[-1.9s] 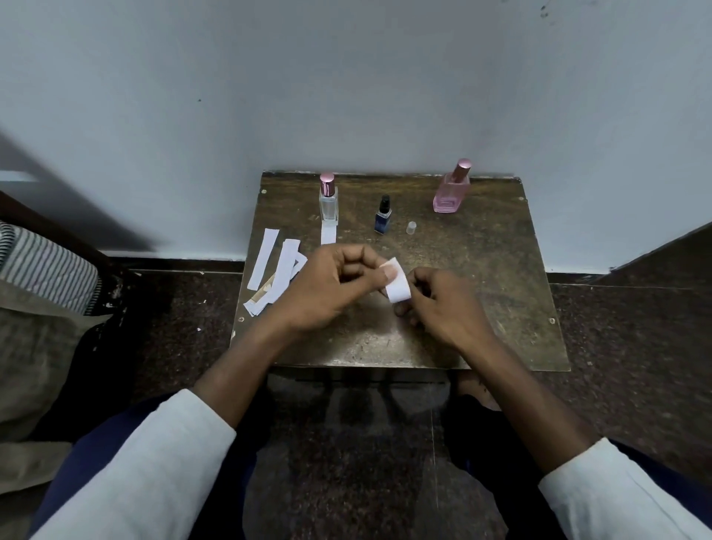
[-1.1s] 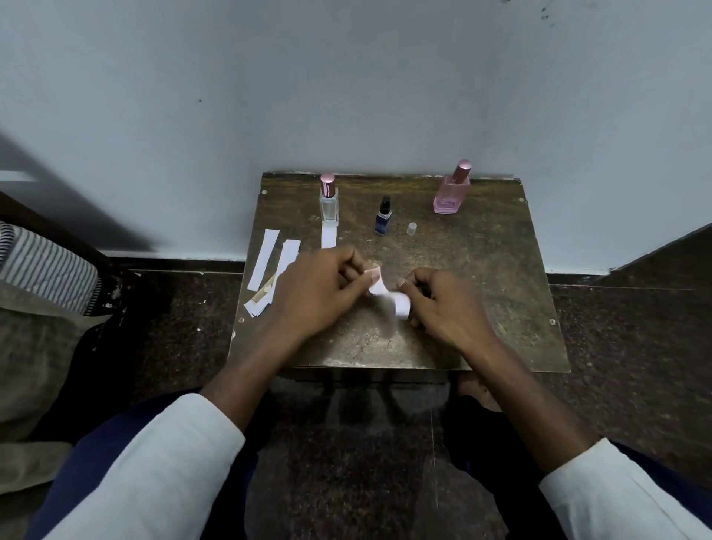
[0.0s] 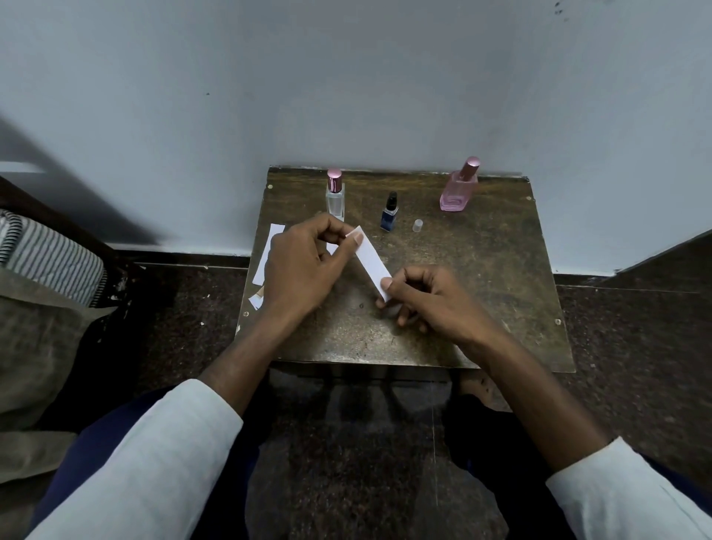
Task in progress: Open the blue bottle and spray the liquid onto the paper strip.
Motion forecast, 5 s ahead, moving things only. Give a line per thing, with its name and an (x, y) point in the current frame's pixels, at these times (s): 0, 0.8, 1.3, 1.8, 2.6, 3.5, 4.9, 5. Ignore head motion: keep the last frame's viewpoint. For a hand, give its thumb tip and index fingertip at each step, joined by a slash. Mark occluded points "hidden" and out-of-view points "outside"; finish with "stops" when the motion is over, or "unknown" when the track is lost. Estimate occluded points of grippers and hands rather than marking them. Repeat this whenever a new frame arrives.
white paper strip: (372, 263) (376, 266) (382, 263) (377, 300) (375, 313) (392, 289) (374, 262) (374, 246)
left hand: (357, 231)/(353, 236) (364, 243)/(363, 241) (379, 242)/(381, 243) (374, 280)/(365, 280) (379, 284)/(366, 286) (386, 269)/(376, 273) (359, 237)/(354, 240) (360, 233)/(359, 238)
right hand: (385, 281)/(387, 299) (386, 291)/(388, 303) (402, 285)/(399, 294) (404, 283)/(402, 294) (402, 283)/(400, 294) (400, 262)/(387, 290) (395, 292)/(394, 303) (395, 291)/(395, 301)

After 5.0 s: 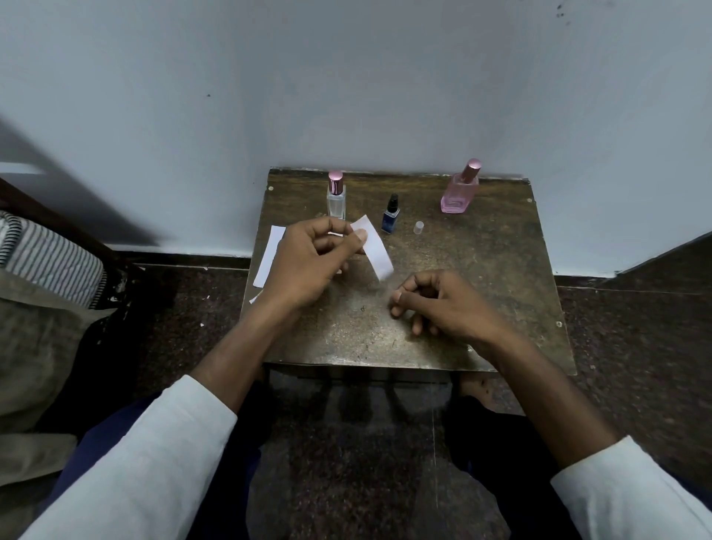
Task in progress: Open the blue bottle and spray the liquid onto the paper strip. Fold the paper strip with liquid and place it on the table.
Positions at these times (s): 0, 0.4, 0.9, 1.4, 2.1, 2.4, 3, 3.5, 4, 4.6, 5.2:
white paper strip: (375, 248) (382, 290) (390, 286) (386, 283) stops
small clear cap: (418, 227) (418, 227) (418, 227) (418, 227) (409, 202) (404, 190) (394, 206) (393, 202) (393, 202) (379, 213) (423, 180)
small blue spray bottle: (390, 217) (390, 217) (390, 217) (390, 217) (390, 214) (393, 215) (392, 218) (394, 215) (388, 220) (382, 223) (412, 200)
left hand: (362, 235)/(360, 240) (374, 262)/(367, 266) (390, 256)/(375, 248) (384, 241)/(378, 231) (391, 219)/(390, 196) (393, 221)/(390, 201) (392, 221)/(392, 203) (393, 220)/(391, 200) (371, 257)/(369, 247) (375, 244)/(375, 226) (383, 253)/(381, 245)
right hand: (396, 293)/(396, 303) (402, 285)/(400, 298) (399, 279)/(389, 266) (417, 241)/(421, 226) (412, 222)/(414, 219) (416, 186)/(420, 180) (404, 203)/(406, 199) (405, 217)/(409, 189) (409, 223)/(407, 209) (384, 231)/(390, 221) (405, 206)/(422, 190)

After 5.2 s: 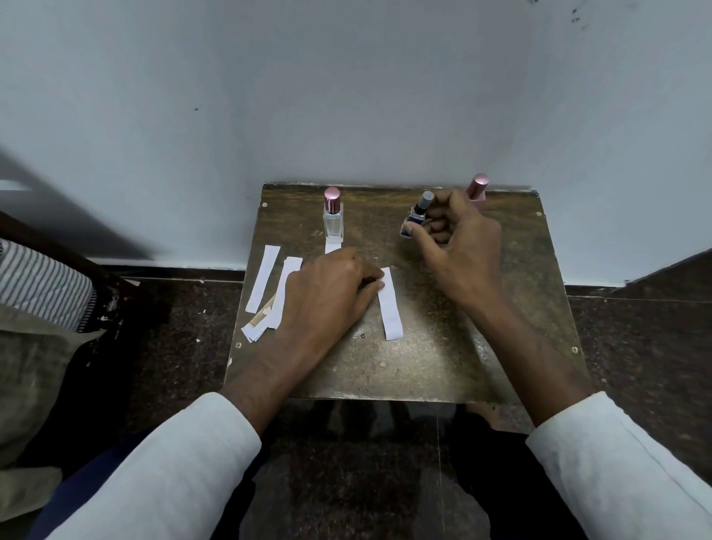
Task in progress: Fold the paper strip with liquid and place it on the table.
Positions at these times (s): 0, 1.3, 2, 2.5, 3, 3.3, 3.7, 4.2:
white paper strip: (389, 304) (399, 263) (400, 266) (396, 295) stops
small clear cap: (426, 199) (411, 205) (405, 208) stops
small blue spray bottle: (415, 219) (404, 222) (400, 227) stops
bunch of paper strips: (277, 298) (277, 298) (277, 298) (277, 298) (277, 298) (277, 298) (278, 303) (297, 305)
left hand: (384, 275)/(381, 265) (393, 233)/(387, 223) (386, 236)/(381, 236) (331, 287)/(335, 281) (281, 323)/(268, 307) (297, 305)/(275, 302) (286, 296)/(273, 292) (292, 290)/(292, 292)
right hand: (407, 226)/(426, 208) (404, 230)/(409, 212) (408, 243)/(415, 214) (393, 296)/(391, 286) (371, 348)/(367, 346) (363, 348)/(360, 347) (348, 338)/(343, 337) (331, 302)/(334, 279)

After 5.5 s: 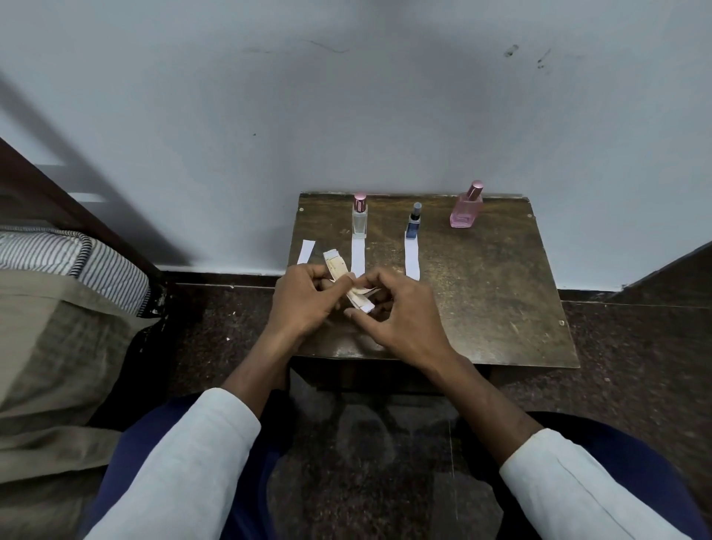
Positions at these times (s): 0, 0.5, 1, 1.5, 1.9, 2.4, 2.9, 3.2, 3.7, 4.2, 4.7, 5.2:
bunch of paper strips: (348, 282) (351, 275) (349, 276) (343, 274) (351, 289) (348, 290) (346, 284) (334, 267) (334, 272) (326, 282) (318, 290) (318, 290)
white paper strip: hidden hidden hidden (362, 274) (378, 263) (399, 272) (464, 249) (422, 265) (401, 266) (400, 266) (411, 281) (461, 282)
left hand: (350, 273)/(350, 283) (354, 266)/(354, 268) (340, 256)/(361, 262) (341, 258)/(351, 286) (358, 277)/(374, 286) (370, 277)/(373, 302) (355, 270)/(361, 295) (340, 251)/(348, 271) (335, 257)/(332, 259) (358, 254)/(360, 267) (405, 263)/(405, 263) (451, 285)/(450, 265)
right hand: (348, 312)/(358, 288) (364, 286)/(358, 287) (362, 289)/(361, 294) (373, 283)/(370, 273) (391, 261)/(393, 253) (376, 278)/(377, 274) (441, 247)/(442, 245) (401, 267)/(401, 265) (383, 272)/(382, 270) (390, 268)/(391, 268) (433, 272)/(413, 260) (467, 263)/(465, 257)

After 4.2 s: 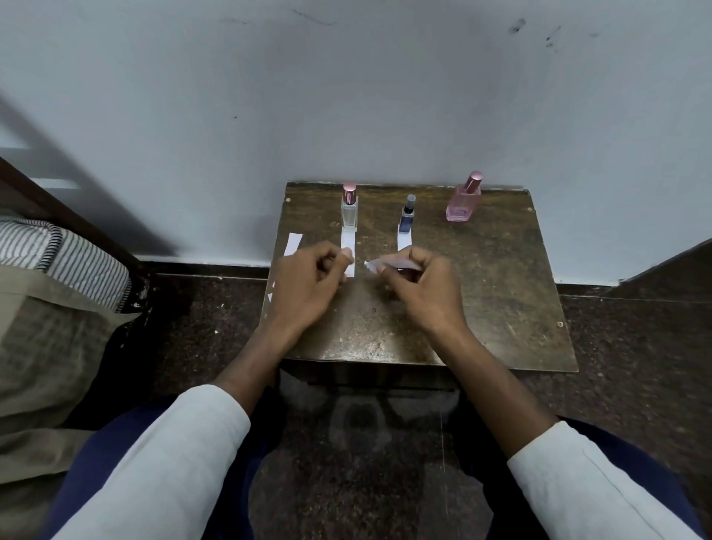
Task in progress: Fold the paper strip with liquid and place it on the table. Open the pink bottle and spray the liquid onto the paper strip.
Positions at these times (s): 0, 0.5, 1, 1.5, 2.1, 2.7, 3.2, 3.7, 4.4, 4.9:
white paper strip: (392, 263) (405, 272) (465, 271) (471, 293) (459, 285) stops
pink perfume bottle: (463, 203) (463, 203) (463, 203) (463, 203) (463, 203) (464, 204) (465, 214) (457, 253) (459, 264) (455, 253)
metallic pink cap: (473, 181) (473, 181) (473, 181) (473, 181) (473, 181) (474, 182) (476, 190) (468, 216) (500, 209) (500, 240)
left hand: (347, 250)/(349, 264) (397, 260)/(397, 260) (445, 283)/(445, 262) (458, 294)/(452, 261) (446, 288)/(443, 253) (450, 263)/(452, 253) (440, 263)/(444, 256) (451, 258)/(446, 248) (455, 270)/(450, 257) (453, 261)/(447, 249)
right hand: (381, 266)/(382, 265) (427, 270)/(406, 257) (463, 260)/(461, 254) (455, 270)/(453, 266) (452, 264)/(450, 264) (458, 212)/(490, 179) (464, 213)/(474, 200) (464, 246)/(462, 233) (505, 207)/(504, 205) (496, 245)/(500, 239)

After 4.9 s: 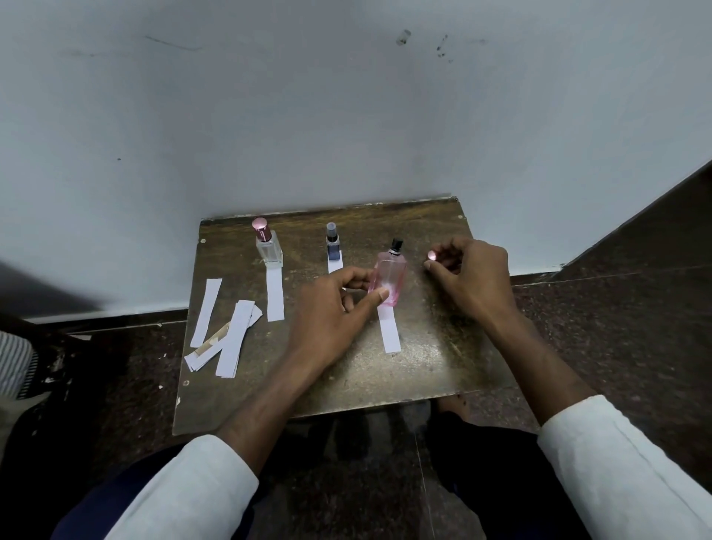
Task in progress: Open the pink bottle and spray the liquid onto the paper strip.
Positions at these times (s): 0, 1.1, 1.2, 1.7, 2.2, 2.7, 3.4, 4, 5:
pink perfume bottle: (387, 278) (406, 340) (409, 344) (412, 348) (411, 337) (416, 317) (398, 321) (393, 316) (421, 309)
left hand: (383, 289)/(376, 275) (387, 287)/(393, 279) (382, 296)/(389, 284) (371, 310)/(375, 298) (379, 297)/(376, 298) (370, 286)/(372, 278) (361, 285)/(364, 277) (353, 276)/(358, 273) (384, 295)/(373, 252)
right hand: (429, 261)/(432, 255) (399, 321)/(382, 324) (408, 322)/(385, 328) (410, 311)/(378, 334) (400, 308)/(391, 307) (410, 286)/(382, 286) (391, 284)/(375, 297) (388, 283)/(366, 284) (414, 285)/(385, 265)

